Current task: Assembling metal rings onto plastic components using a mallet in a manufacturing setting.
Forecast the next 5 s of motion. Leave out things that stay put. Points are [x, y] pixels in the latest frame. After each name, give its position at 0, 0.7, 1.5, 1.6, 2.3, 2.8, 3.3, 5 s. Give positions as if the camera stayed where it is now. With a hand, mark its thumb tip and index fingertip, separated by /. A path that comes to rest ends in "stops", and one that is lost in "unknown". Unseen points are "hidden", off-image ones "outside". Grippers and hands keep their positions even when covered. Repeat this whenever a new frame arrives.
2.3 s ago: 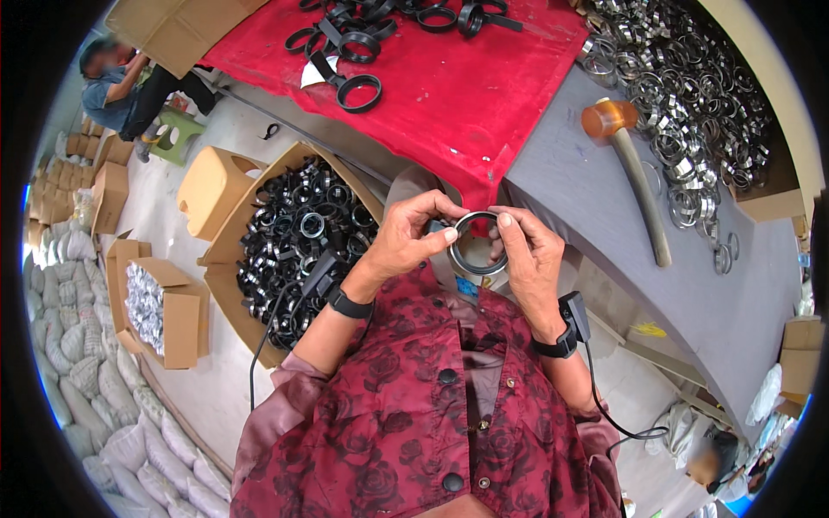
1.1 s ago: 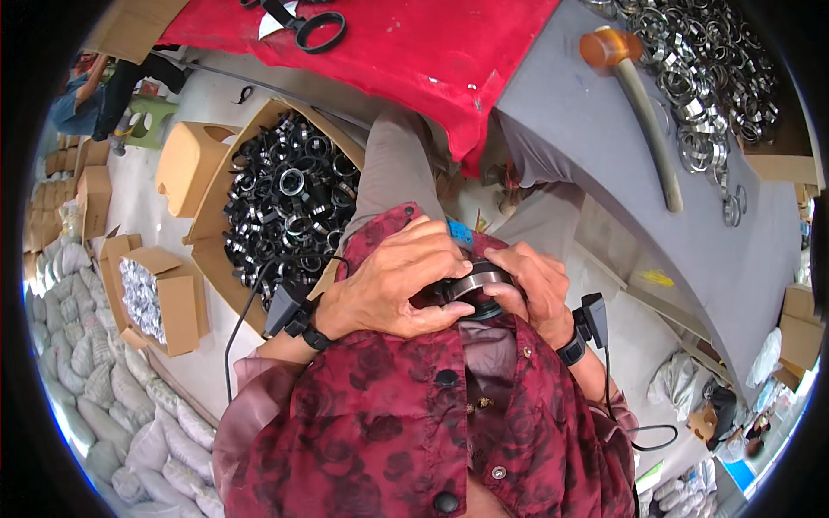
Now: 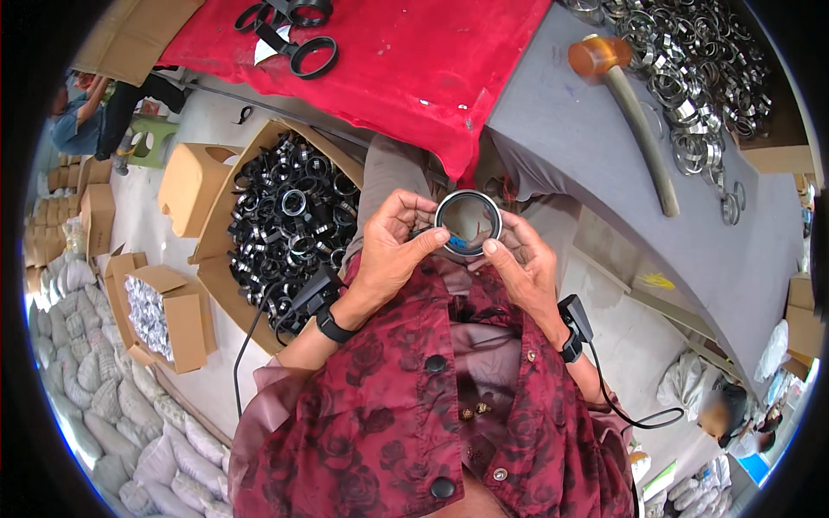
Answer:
orange-headed mallet: [624, 98] [624, 98] [614, 94] [618, 93] [555, 64] [541, 32] [665, 29] [509, 77]
black plastic ring holder with handle: [466, 227] [463, 131] [450, 97] [451, 97] [456, 97] stops
shiny metal ring: [468, 223] [466, 126] [451, 93] [452, 94] [457, 94] stops
left hand: [445, 233]/[435, 207] [433, 166]/[437, 170] [432, 133]/[445, 148] [434, 134]/[446, 148] [439, 135]/[447, 152] stops
right hand: [486, 242]/[484, 208] [494, 135]/[484, 121] [617, 146]/[617, 120] [619, 142]/[615, 118] [576, 183]/[595, 105] [565, 186]/[583, 98] [589, 179]/[633, 107] [590, 146]/[590, 68]

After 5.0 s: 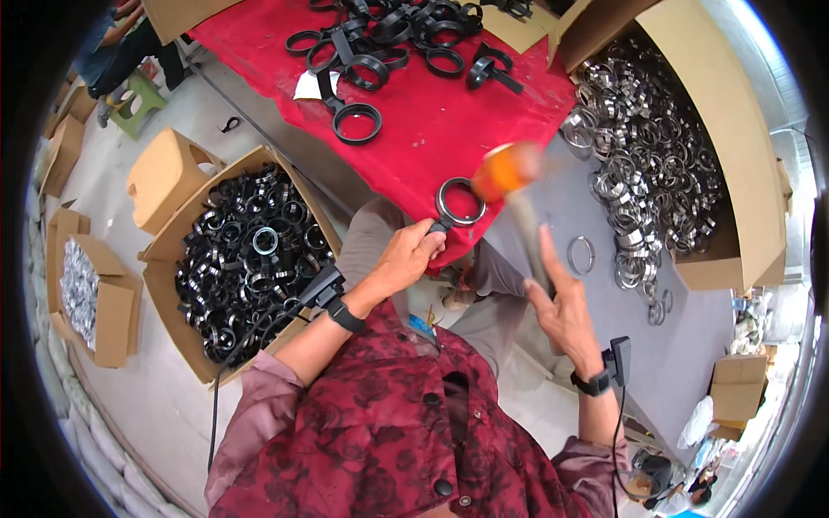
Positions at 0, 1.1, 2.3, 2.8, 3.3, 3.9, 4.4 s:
orange-headed mallet: [523, 214] [604, 273] [621, 251] [540, 212] [547, 219] [571, 214] [576, 225]
right hand: [559, 269]/[580, 217] [548, 322]/[595, 294] [538, 316]/[587, 280] [511, 289]/[551, 242] [534, 275]/[559, 239] [569, 262]/[586, 232] [544, 255]/[557, 235]

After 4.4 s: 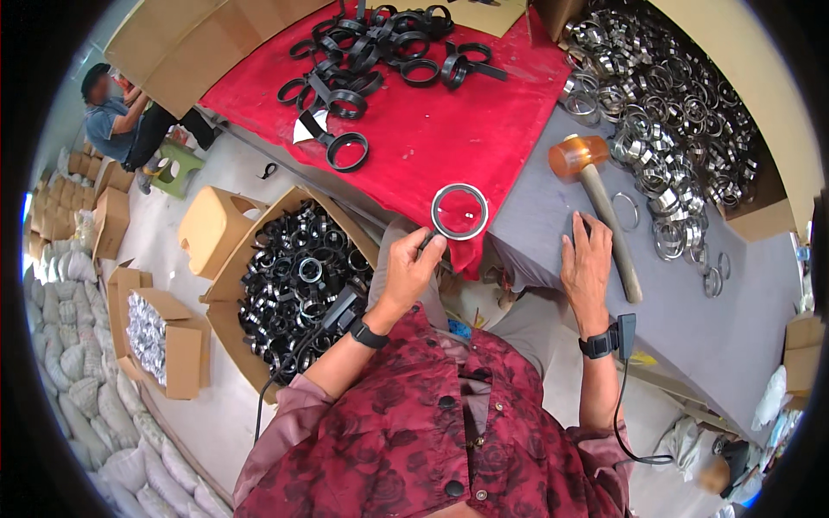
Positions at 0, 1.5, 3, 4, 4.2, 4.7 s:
black plastic ring holder with handle: [459, 214] [419, 240] [563, 149] [599, 177] [609, 187] [509, 162]
shiny metal ring: [460, 211] [421, 237] [561, 146] [600, 175] [610, 186] [506, 158]
left hand: [442, 239]/[436, 256] [383, 244]/[391, 287] [539, 181]/[527, 167] [571, 205]/[567, 195] [578, 212]/[574, 201] [483, 212]/[472, 209]

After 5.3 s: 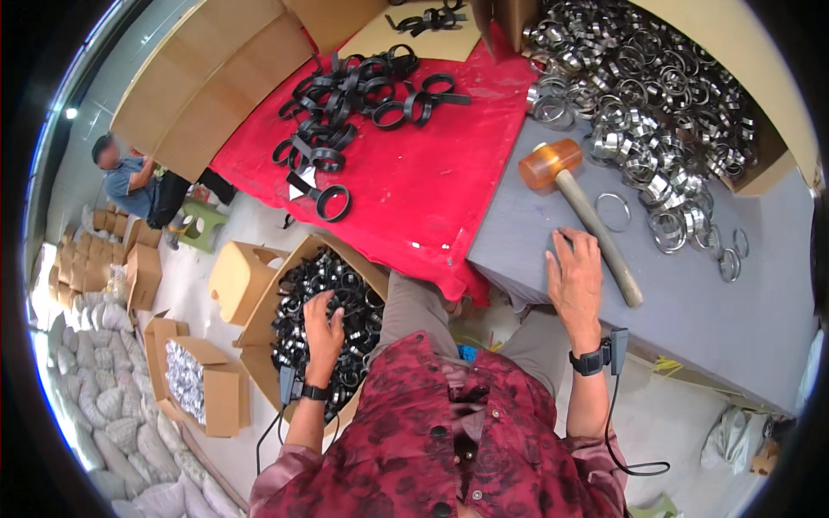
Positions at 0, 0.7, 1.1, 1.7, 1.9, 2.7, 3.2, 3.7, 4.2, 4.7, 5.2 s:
black plastic ring holder with handle: [418, 107] [432, 94] [429, 120] [452, 249] [502, 225] [464, 260] [464, 277] [456, 277] [453, 282] [454, 286] [460, 289]
shiny metal ring: [611, 212] [611, 212] [611, 212] [611, 212] [611, 212] [611, 212] [639, 216] [467, 294] [465, 293] [468, 300] [477, 306]
left hand: [341, 310]/[333, 292] [445, 109]/[418, 80] [428, 116]/[417, 123] [439, 242]/[444, 227] [431, 262]/[448, 261] [438, 292]/[443, 299] [440, 296]/[446, 309] [443, 303]/[440, 316] [446, 301]/[432, 320] [455, 314]/[434, 328] [446, 310]/[437, 325]
right hand: [553, 256]/[559, 235] [552, 263]/[559, 239] [553, 265]/[559, 240] [494, 299]/[472, 302] [490, 294]/[476, 298] [605, 239]/[606, 228] [637, 220]/[637, 215] [503, 296]/[494, 295] [462, 328]/[485, 268] [457, 326]/[484, 271] [469, 330]/[493, 278]

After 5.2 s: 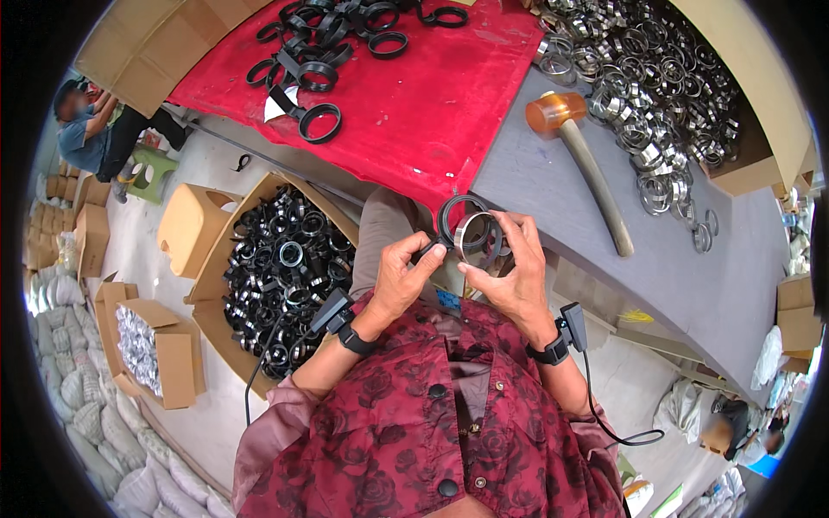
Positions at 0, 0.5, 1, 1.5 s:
black plastic ring holder with handle: [464, 221] [458, 221] [450, 202] [450, 205]
left hand: [441, 246]/[427, 264] [439, 249]/[427, 264] [437, 244]/[435, 249] [433, 242]/[443, 247]

